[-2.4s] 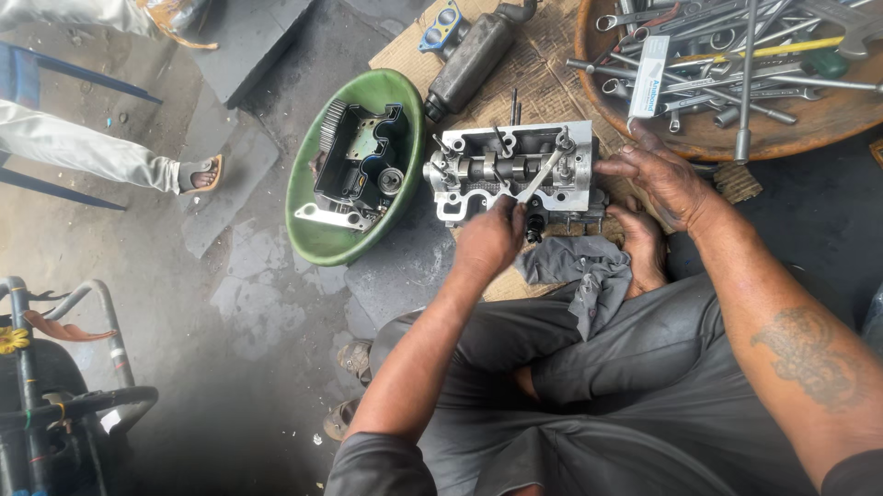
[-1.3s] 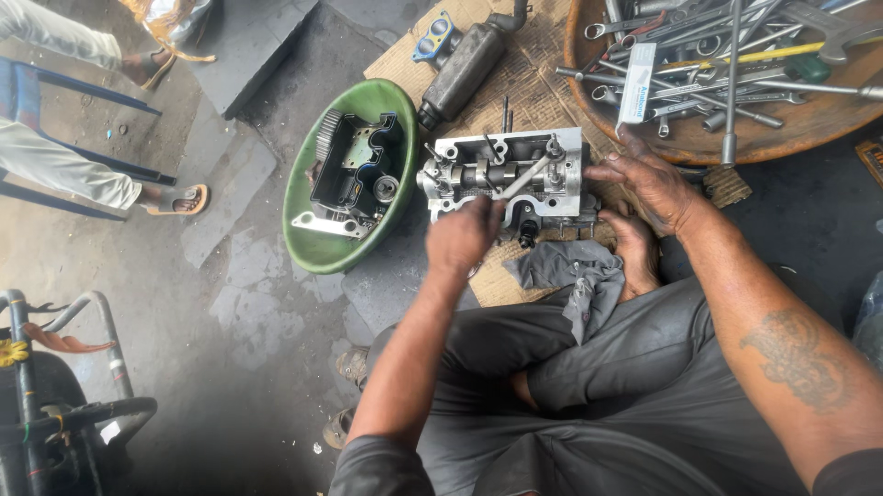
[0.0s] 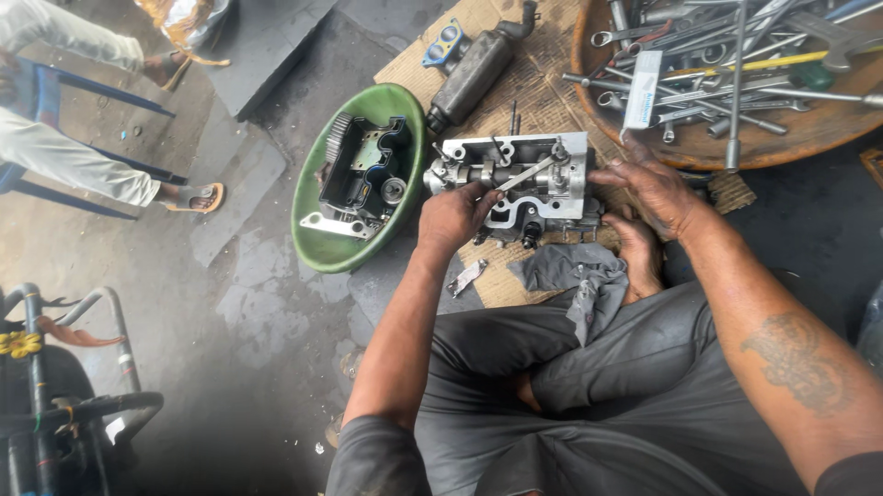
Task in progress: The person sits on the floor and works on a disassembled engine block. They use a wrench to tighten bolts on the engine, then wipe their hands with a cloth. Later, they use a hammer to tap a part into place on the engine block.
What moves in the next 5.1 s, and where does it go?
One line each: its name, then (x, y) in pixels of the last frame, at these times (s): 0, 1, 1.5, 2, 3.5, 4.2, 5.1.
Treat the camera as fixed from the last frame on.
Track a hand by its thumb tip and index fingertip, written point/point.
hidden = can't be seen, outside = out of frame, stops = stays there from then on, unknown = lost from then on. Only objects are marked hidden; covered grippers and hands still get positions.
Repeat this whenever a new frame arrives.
silver ring wrench: (498, 192) (517, 210) (511, 206) (498, 188) (531, 214) (512, 214) (495, 182)
left hand: (501, 195)/(487, 194) (520, 212)/(515, 231) (521, 215)/(501, 219) (500, 186)/(484, 194) (531, 212)/(534, 218) (524, 221)/(502, 223) (490, 188)/(485, 195)
right hand: (616, 163)/(625, 141) (614, 161)/(625, 139) (613, 164)/(631, 138) (612, 168)/(626, 139) (613, 170)/(630, 140) (608, 170)/(635, 140) (594, 190)/(639, 139)

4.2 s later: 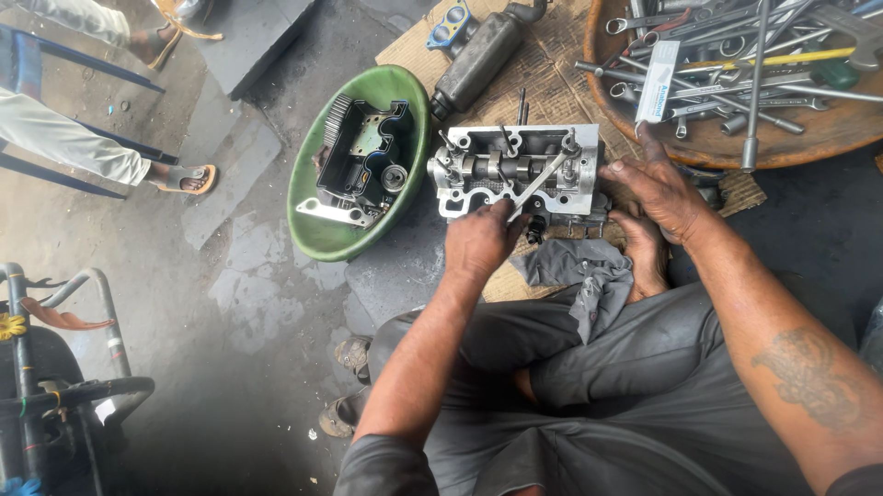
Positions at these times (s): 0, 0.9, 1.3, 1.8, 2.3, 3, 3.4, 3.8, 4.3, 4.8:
silver ring wrench: (516, 208) (501, 175) (531, 238) (573, 250) (550, 242) (485, 196) (495, 183) (524, 236) (546, 243) (541, 239)
left hand: (528, 216)/(505, 217) (496, 182)/(490, 188) (525, 244)/(532, 255) (573, 246)/(580, 253) (551, 245)/(565, 249) (509, 198)/(484, 191) (505, 187)/(486, 190) (519, 235)/(522, 249) (556, 232)/(567, 236) (555, 221)/(541, 233)
right hand: (616, 166)/(644, 136) (601, 186)/(648, 135) (608, 176)/(645, 137) (614, 176)/(639, 141) (616, 171)/(637, 138) (616, 174)/(633, 141) (615, 175)/(638, 142) (617, 171)/(637, 136) (610, 172)/(638, 137) (597, 192)/(640, 147)

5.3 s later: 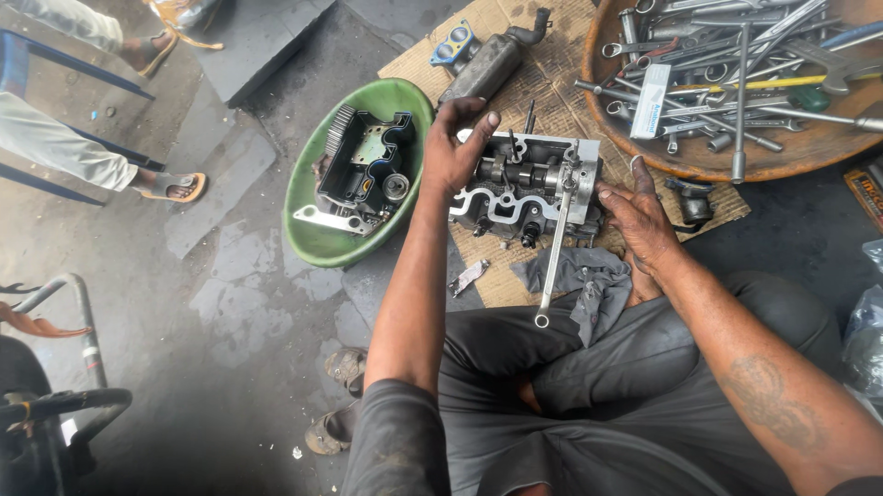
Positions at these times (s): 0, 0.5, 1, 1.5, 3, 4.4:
silver ring wrench: (557, 245) (557, 245) (557, 245) (557, 245) (575, 248) (548, 225)
aluminium engine block with camshaft: (521, 179) (518, 179) (526, 193) (520, 198) (531, 189) (530, 195)
left hand: (495, 115)/(479, 104) (459, 108)/(447, 120) (442, 129)/(454, 156) (537, 259)/(528, 261) (604, 295)/(594, 259) (548, 213)/(561, 222)
right hand: (606, 196)/(639, 167) (615, 189)/(601, 181) (613, 188)/(629, 163) (614, 215)/(627, 154) (606, 236)/(636, 154) (614, 189)/(632, 167)

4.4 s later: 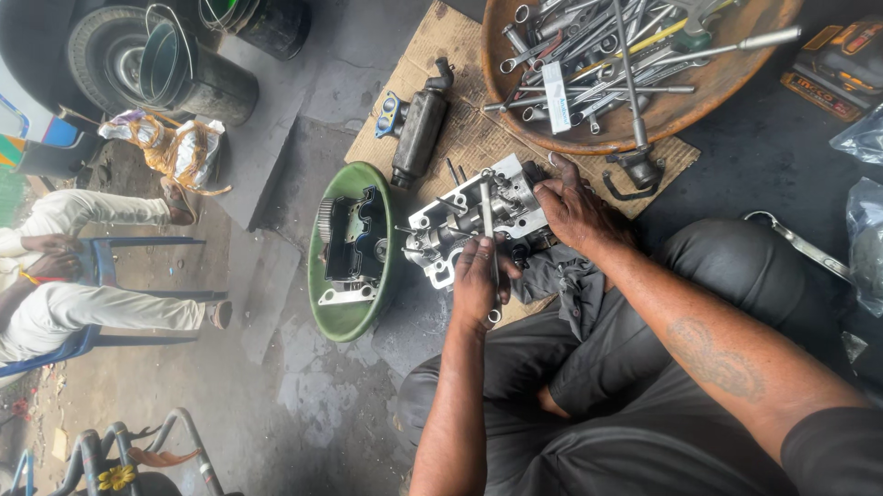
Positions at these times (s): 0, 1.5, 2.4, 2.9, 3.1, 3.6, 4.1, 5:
silver ring wrench: (490, 248) (484, 243) (463, 243) (478, 251) (472, 251) (475, 247) (477, 235) (472, 237)
left hand: (485, 238)/(503, 239) (399, 206)/(407, 202) (392, 195)/(415, 210) (493, 270)/(470, 258) (478, 257)/(456, 245) (475, 253)/(439, 246) (460, 242)/(406, 227) (461, 258)/(415, 237)
right hand: (541, 188)/(558, 157) (450, 332)/(441, 291) (410, 294)/(416, 239) (581, 192)/(618, 140) (537, 235)/(547, 191) (430, 235)/(431, 183) (430, 244)/(431, 194) (441, 283)/(434, 205)

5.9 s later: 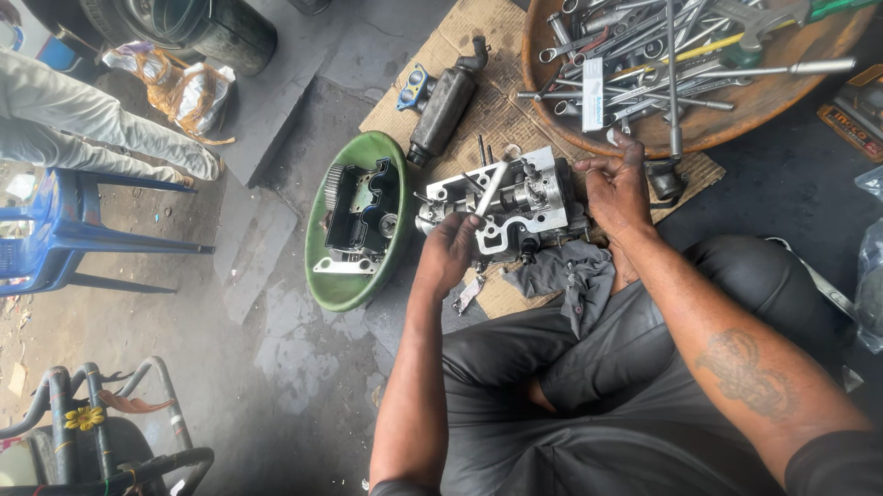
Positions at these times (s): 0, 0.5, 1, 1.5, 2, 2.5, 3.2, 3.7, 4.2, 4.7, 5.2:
silver ring wrench: (481, 208) (520, 250) (595, 244) (592, 249) (633, 232) (617, 242) (601, 241) (567, 254) (552, 255) (551, 246) (566, 263)
left hand: (477, 218)/(480, 226) (517, 252)/(524, 264) (587, 237)/(601, 244) (426, 232)/(429, 231) (451, 164)/(448, 168) (427, 166)/(445, 186) (413, 181)/(436, 197) (408, 184)/(433, 200) (407, 182)/(432, 194) (411, 175)/(428, 191) (495, 269)/(493, 269)
right hand: (597, 171)/(613, 137) (596, 165)/(625, 132) (581, 227)/(595, 183) (580, 227)/(609, 182) (601, 212)/(621, 162) (593, 230)/(617, 176) (603, 257)/(593, 245) (554, 263)/(567, 219) (541, 259)/(553, 217) (573, 253)/(600, 210) (663, 217)/(677, 189)

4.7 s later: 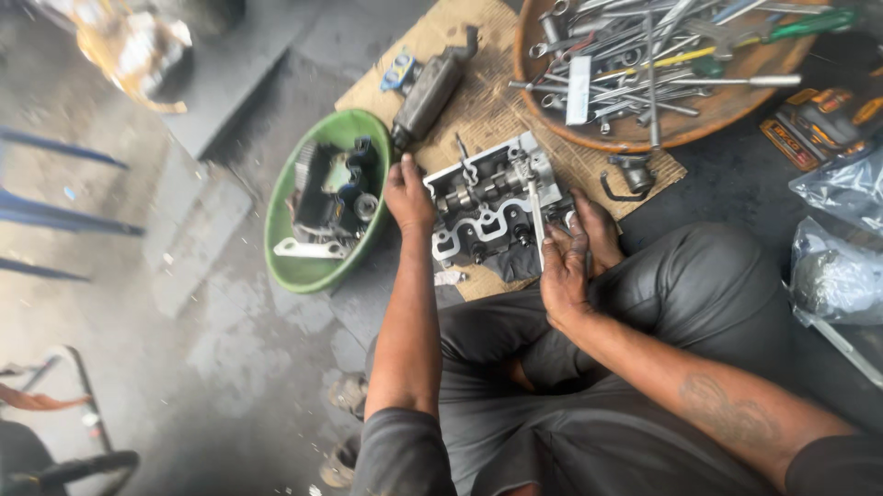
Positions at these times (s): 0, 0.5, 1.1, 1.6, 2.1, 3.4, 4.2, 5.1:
silver ring wrench: (539, 231) (552, 248) (552, 248) (552, 248) (552, 248) (529, 245) (555, 225) (488, 228)
aluminium engine block with camshaft: (490, 194) (485, 204) (485, 204) (485, 204) (485, 204) (519, 199) (552, 194) (510, 192)
grey cloth rag: (521, 260) (521, 260) (561, 255) (570, 254) (563, 265) (611, 246) stops
left hand: (404, 154)/(418, 172) (482, 252)/(478, 254) (561, 270)/(558, 263) (562, 275)/(561, 274) (537, 275)/(513, 262) (406, 150)/(425, 168) (411, 167)/(406, 176) (521, 190)/(525, 204)
right hand: (563, 237)/(589, 197) (644, 207)/(652, 186) (580, 250)/(608, 199) (563, 272)/(598, 200) (602, 227)/(648, 187) (508, 297)/(514, 245) (542, 270)/(573, 226) (564, 190)/(584, 149)

